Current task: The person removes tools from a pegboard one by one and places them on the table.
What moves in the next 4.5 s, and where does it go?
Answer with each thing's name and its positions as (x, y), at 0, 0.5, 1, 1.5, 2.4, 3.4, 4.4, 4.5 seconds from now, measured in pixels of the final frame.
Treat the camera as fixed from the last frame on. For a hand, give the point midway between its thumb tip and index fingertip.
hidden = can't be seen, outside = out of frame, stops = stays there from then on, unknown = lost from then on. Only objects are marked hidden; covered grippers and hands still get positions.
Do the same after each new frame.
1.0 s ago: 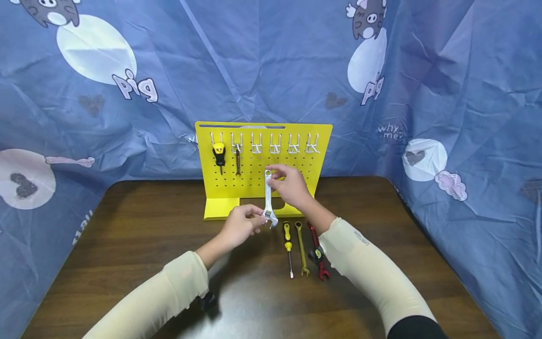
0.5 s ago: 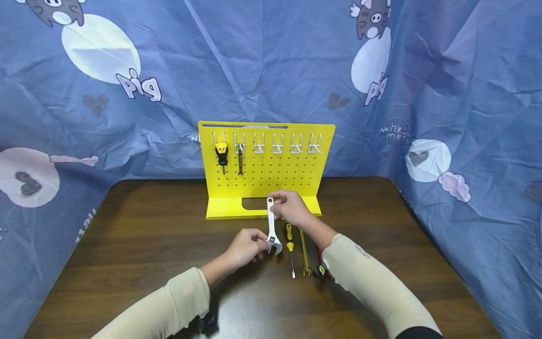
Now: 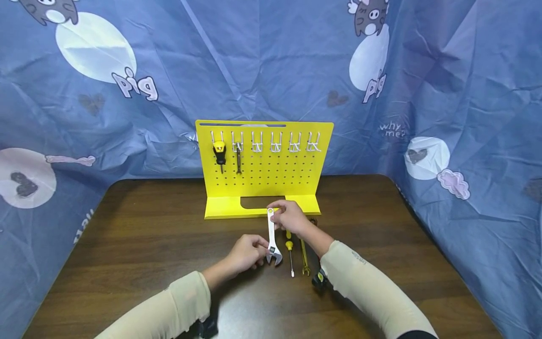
silver adjustable wrench: (272, 238) (272, 241) (273, 245) (274, 249) stops
left hand: (268, 247) (267, 249) (269, 254) (270, 255) (267, 242) (239, 179) stops
right hand: (267, 211) (267, 213) (268, 216) (275, 225) (267, 206) (246, 162) (237, 150) (236, 150)

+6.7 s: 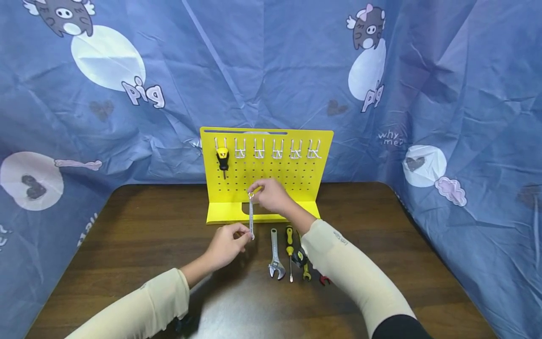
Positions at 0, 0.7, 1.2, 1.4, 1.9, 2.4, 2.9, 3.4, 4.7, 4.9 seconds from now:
small silver combination wrench: (252, 217) (256, 244) (256, 247) (257, 248) (257, 250) stops
left hand: (251, 232) (254, 259) (254, 262) (254, 262) (254, 264) (254, 260) (249, 236) (237, 200) (224, 173) (225, 173)
right hand: (248, 196) (252, 221) (253, 226) (254, 226) (256, 230) (255, 226) (246, 212) (239, 191) (222, 157) (222, 156)

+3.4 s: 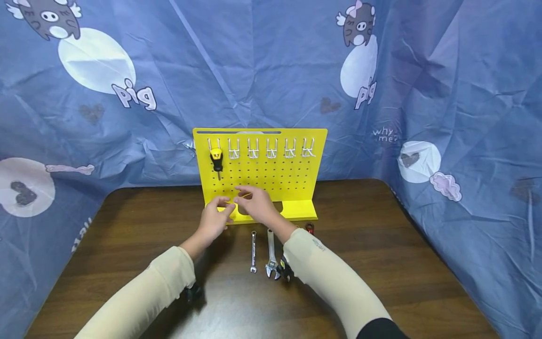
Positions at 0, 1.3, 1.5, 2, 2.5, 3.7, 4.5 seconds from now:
stubby yellow and black screwdriver: (217, 162) (216, 162) (217, 163) (218, 166) (217, 167) (232, 200) (242, 237)
left hand: (232, 200) (218, 174) (219, 174) (221, 176) (221, 179) (234, 210) (244, 249)
right hand: (234, 192) (216, 157) (216, 157) (216, 158) (215, 159) (230, 190) (239, 229)

